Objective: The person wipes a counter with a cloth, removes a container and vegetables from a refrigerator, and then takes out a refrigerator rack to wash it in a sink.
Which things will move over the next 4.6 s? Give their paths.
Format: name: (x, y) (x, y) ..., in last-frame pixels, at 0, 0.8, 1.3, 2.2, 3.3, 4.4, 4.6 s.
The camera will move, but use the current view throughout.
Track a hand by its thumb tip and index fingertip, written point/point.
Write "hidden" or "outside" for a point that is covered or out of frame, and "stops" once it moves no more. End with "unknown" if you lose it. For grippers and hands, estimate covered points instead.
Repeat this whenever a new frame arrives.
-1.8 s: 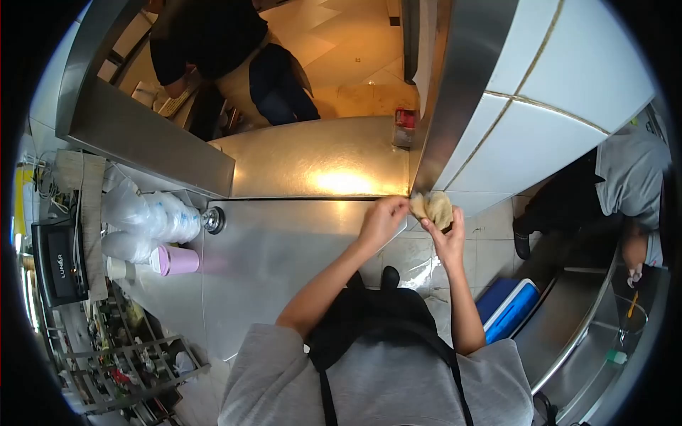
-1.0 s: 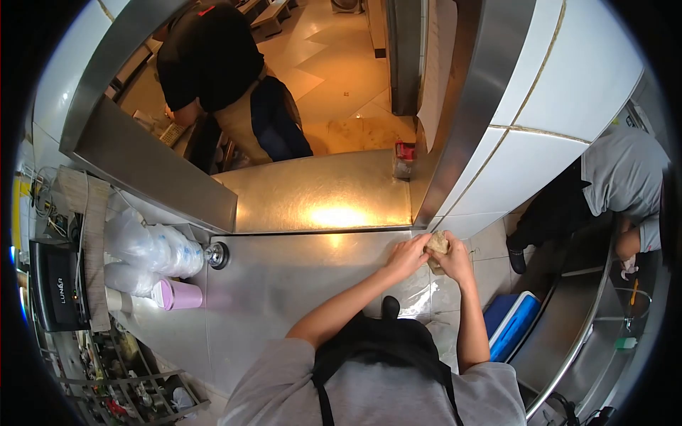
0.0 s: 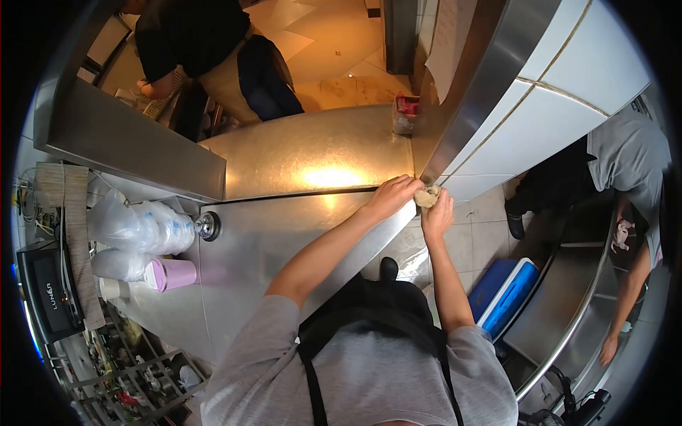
tan cleaning cloth: (426, 197) (236, 206) (174, 221) (231, 226) (245, 284) (403, 237) (421, 237)
left hand: (413, 194)/(421, 185) (220, 227)/(219, 224) (161, 235)/(159, 235) (184, 213)/(185, 212) (201, 242)/(199, 248) (281, 333)/(288, 334) (282, 334)/(290, 334)
right hand: (425, 197)/(435, 190) (260, 199)/(256, 195) (203, 213)/(199, 208) (240, 235)/(229, 224) (250, 290)/(243, 282) (412, 208)/(403, 207) (410, 218)/(411, 224)

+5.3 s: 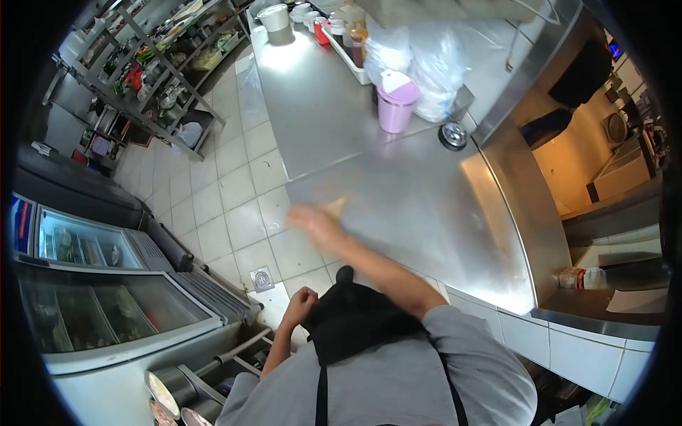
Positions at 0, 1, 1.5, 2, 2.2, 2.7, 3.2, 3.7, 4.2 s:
tan cleaning cloth: (328, 213) (440, 139) (423, 141) (342, 177) (360, 162) (532, 270) (338, 111) (275, 113) (228, 85)
left hand: (314, 291)/(315, 296) (276, 297)/(277, 301) (285, 291)/(286, 296) (281, 290)/(280, 297) (279, 287)/(276, 288) (276, 282)/(273, 277) (232, 257)/(236, 267) (208, 235)/(213, 240) (214, 184)/(216, 190)
right hand: (300, 223)/(290, 214) (424, 118)/(424, 117) (402, 140)/(399, 136) (335, 144)/(333, 147) (354, 185)/(359, 163) (523, 282)/(539, 279) (329, 117)/(339, 103) (292, 89)/(301, 92) (238, 83)/(235, 81)

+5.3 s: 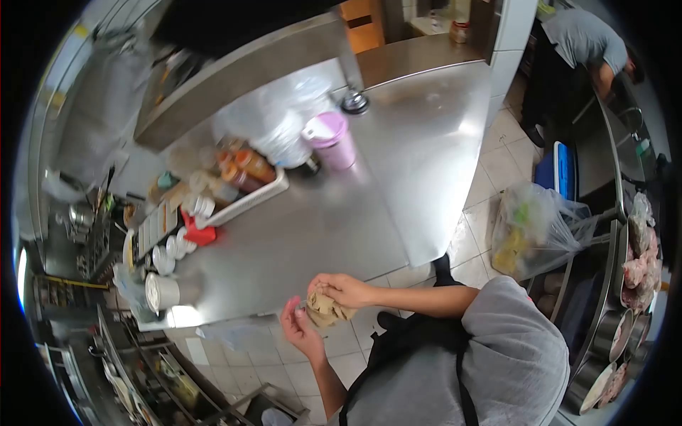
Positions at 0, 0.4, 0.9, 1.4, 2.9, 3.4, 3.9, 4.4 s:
tan cleaning cloth: (326, 308) (497, 166) (492, 95) (389, 30) (375, 29) (466, 110) (478, 135) (469, 111)
left hand: (298, 309)/(290, 299) (487, 180)/(482, 180) (497, 106)/(494, 105) (393, 32)/(393, 34) (381, 32)/(381, 37) (446, 133)/(431, 136) (479, 128)/(455, 126) (490, 114)/(472, 105)
right hand: (321, 293)/(314, 294) (502, 140)/(500, 141) (489, 87)/(487, 85) (387, 23)/(387, 27) (374, 21)/(372, 26) (463, 64)/(459, 74) (464, 97)/(442, 116) (460, 97)/(456, 109)

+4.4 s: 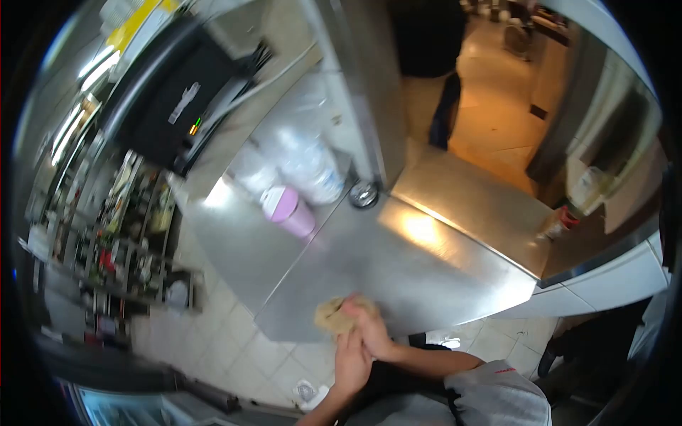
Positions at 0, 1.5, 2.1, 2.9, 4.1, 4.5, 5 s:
tan cleaning cloth: (341, 315) (202, 202) (211, 188) (191, 176) (186, 280) (177, 301) (212, 345)
left hand: (368, 340)/(359, 316) (173, 310)/(174, 306) (155, 260)/(158, 258) (170, 171)/(172, 174) (175, 188)/(181, 189) (183, 305)/(186, 317) (220, 350)/(222, 352)
right hand: (346, 299)/(340, 301) (196, 204)/(202, 192) (208, 188)/(215, 181) (187, 180)/(191, 171) (184, 281)/(187, 281) (175, 300)/(185, 305) (184, 403)/(190, 402)

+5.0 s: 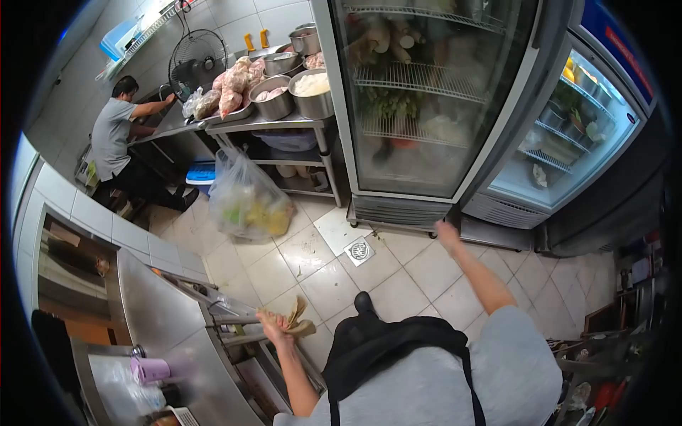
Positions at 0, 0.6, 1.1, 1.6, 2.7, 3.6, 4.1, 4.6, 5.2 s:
tan cleaning cloth: (293, 322) (306, 351) (385, 289) (448, 283) (394, 201) (384, 283) outside outside outside
glass refrigerator door: (424, 101) (433, 82) (429, 92) (224, 222) stops
plastic container with orange lid: (403, 136) (403, 136) (403, 136) (403, 136) (410, 183) (383, 296) (280, 423) outside outside
left hand: (257, 311)/(268, 309) (302, 345)/(289, 343) (385, 276)/(375, 273) (452, 263)/(440, 263) (383, 194)/(376, 197) (399, 272)/(382, 268) outside outside outside
right hand: (436, 219)/(436, 223) (521, 93)/(510, 94) (527, 120)/(517, 116) (482, 187)/(480, 192) (426, 182)/(425, 182) (396, 270)/(394, 268) (288, 420)/(290, 417) outside (393, 318)/(392, 314)

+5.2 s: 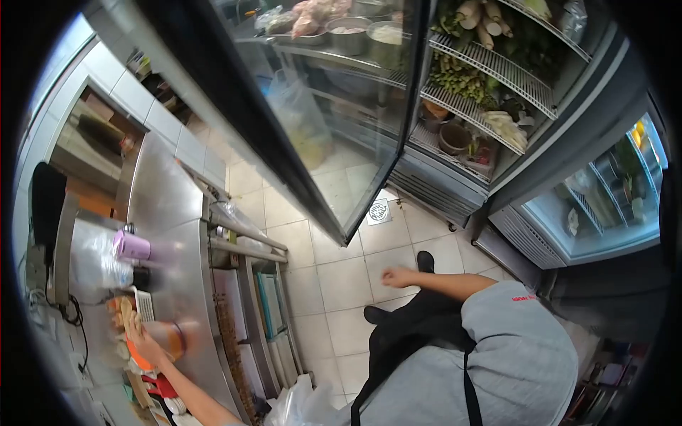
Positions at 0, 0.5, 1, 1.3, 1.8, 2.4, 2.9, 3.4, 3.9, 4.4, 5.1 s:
tan cleaning cloth: (132, 323) (322, 323) (388, 262) (390, 249) (393, 278) (362, 404) (303, 393) (256, 279) (423, 238) (428, 253) (428, 251)
plastic-wrapped pumpkin half: (435, 110) (435, 110) (437, 117) (439, 118) (417, 201) (185, 291) (159, 296) stops
left hand: (139, 325)/(130, 317) (296, 312)/(292, 315) (403, 272)/(381, 262) (385, 247)/(380, 248) (384, 276)/(379, 275) (356, 403)/(350, 405) (289, 400)/(282, 401) (266, 281)/(263, 278) (419, 229)/(419, 229) (420, 245)/(421, 247) (424, 245)/(425, 248)
right hand: (382, 282)/(382, 278) (446, 135)/(441, 144) (442, 114)/(438, 113) (446, 120)/(442, 119) (436, 205)/(425, 210) (196, 288)/(184, 262) (244, 329)/(233, 308) (506, 248)/(505, 250) (428, 231)/(422, 234) (454, 115)/(455, 116) (458, 118)/(456, 119)

